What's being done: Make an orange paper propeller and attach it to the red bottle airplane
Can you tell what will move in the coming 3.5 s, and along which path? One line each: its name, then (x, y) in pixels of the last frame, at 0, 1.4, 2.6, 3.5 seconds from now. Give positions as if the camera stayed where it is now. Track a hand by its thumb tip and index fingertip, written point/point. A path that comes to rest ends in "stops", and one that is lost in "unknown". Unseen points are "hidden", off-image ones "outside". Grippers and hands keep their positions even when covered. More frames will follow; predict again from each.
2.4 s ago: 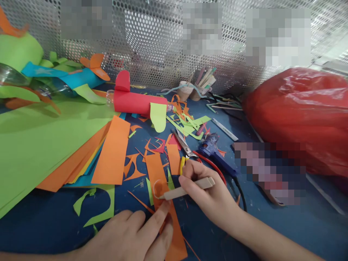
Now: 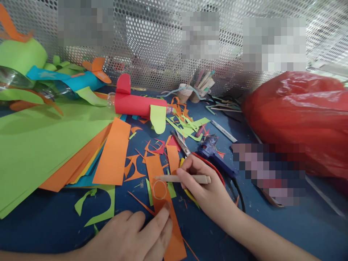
beige marker pen: (184, 179) (178, 177) (185, 175) (191, 182)
right hand: (176, 166)/(185, 177) (169, 172)/(176, 177) (176, 168)/(186, 175) (183, 173)/(192, 178)

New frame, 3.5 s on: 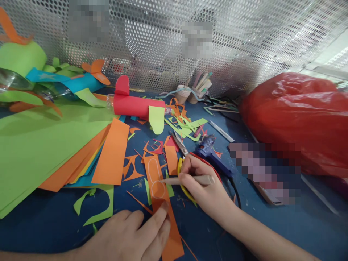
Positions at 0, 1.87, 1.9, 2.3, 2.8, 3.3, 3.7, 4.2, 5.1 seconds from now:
orange paper strip for the propeller: (160, 198) (167, 181) (169, 186) (155, 216) (155, 200) (160, 205) stops
beige marker pen: (188, 181) (203, 158) (203, 159) (185, 176) (202, 172) (190, 179) (184, 184) (181, 188) (176, 178)
left hand: (147, 231)/(165, 223) (150, 188)/(152, 172) (150, 190)/(152, 177) (152, 195)/(154, 192) (150, 186)/(150, 183) (144, 204)/(159, 205) (131, 213)/(150, 204) (134, 214)/(151, 205) (135, 216)/(152, 205)
right hand: (180, 172)/(190, 177) (188, 165)/(193, 152) (188, 167)/(191, 153) (178, 184)/(170, 169) (186, 163)/(184, 167) (177, 169)/(186, 174) (169, 175)/(181, 181) (165, 181)/(178, 187) (162, 178)/(169, 176)

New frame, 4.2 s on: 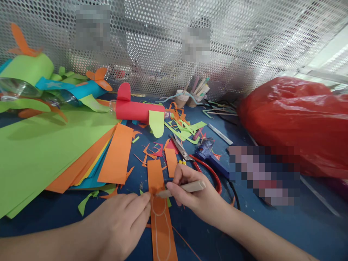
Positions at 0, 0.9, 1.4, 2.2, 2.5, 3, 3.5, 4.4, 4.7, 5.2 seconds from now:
beige marker pen: (181, 189) (176, 179) (179, 177) (186, 181) (188, 183) (189, 187) (198, 172) (183, 186) (180, 182) (180, 189)
left hand: (136, 214)/(152, 207) (136, 216)/(152, 207) (134, 219)/(157, 208) (134, 221)/(156, 208) (134, 220)/(157, 209) (135, 219)/(158, 208) (145, 179)/(150, 183) (150, 176)/(153, 178) (154, 178)/(152, 182) (152, 185)/(147, 191)
right hand: (166, 182)/(177, 188) (162, 180)/(169, 178) (166, 175)/(172, 177) (173, 174)/(183, 180) (177, 178)/(186, 183) (177, 182)/(186, 185) (188, 157)/(194, 167) (172, 179)/(179, 183) (178, 170)/(182, 180) (175, 176)/(181, 187)

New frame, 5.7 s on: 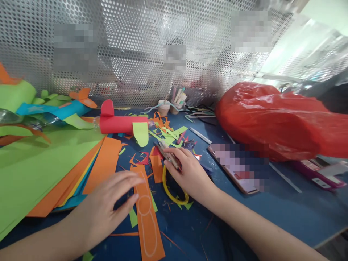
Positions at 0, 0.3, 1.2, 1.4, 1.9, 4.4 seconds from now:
orange paper strip for the propeller: (145, 207) (148, 214) (150, 181) (139, 173) (136, 171) hidden
beige marker pen: (170, 156) (173, 140) (173, 144) stops
left hand: (137, 192)/(145, 184) (140, 210)/(163, 198) (149, 180)/(159, 170) (147, 165)/(149, 156) (145, 161)/(140, 147) unknown
right hand: (167, 160)/(163, 154) (174, 151)/(169, 143) (172, 177)/(172, 169) (176, 170)/(172, 162) (170, 186)/(176, 170) (219, 163)/(212, 160)

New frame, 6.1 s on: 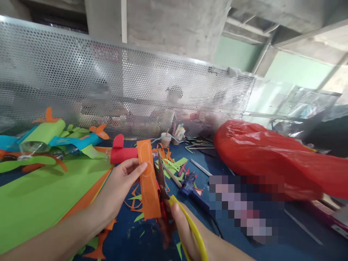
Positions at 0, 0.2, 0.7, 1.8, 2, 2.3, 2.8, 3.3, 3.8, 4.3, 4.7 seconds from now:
orange paper strip for the propeller: (148, 176) (148, 177) (149, 180) (151, 182) (151, 182) (153, 184) (152, 186) (151, 183) (147, 183) stops
left hand: (151, 164)/(150, 165) (150, 166)/(149, 167) (155, 171)/(154, 169) (155, 172)/(153, 171) (155, 172)/(153, 170) (156, 173)/(155, 168) (157, 173)/(156, 166) (156, 172)/(155, 169) (154, 172)/(151, 168) stops
right hand: (169, 203)/(162, 232) (170, 213)/(163, 230) (169, 215)/(165, 222) (170, 217)/(167, 225) (170, 217)/(166, 223) (171, 215)/(161, 220) (170, 211)/(168, 224) (169, 211)/(170, 226) (169, 212)/(173, 224) stops

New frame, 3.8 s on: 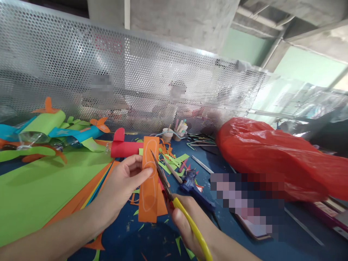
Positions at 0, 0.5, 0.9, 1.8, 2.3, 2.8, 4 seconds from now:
orange paper strip for the propeller: (149, 178) (147, 177) (147, 178) (156, 178) (161, 185) stops
scissors with red and yellow handles: (170, 196) (170, 197) (171, 197) (172, 194) (177, 196) stops
left hand: (156, 166)/(153, 163) (155, 165)/(152, 161) (155, 166)/(153, 161) (156, 166)/(154, 169) (158, 170)/(157, 172) stops
right hand: (171, 209)/(174, 220) (170, 209)/(172, 220) (170, 209)/(172, 219) (175, 203)/(163, 219) (175, 197)/(158, 214) (176, 198)/(161, 217) (175, 197)/(169, 221)

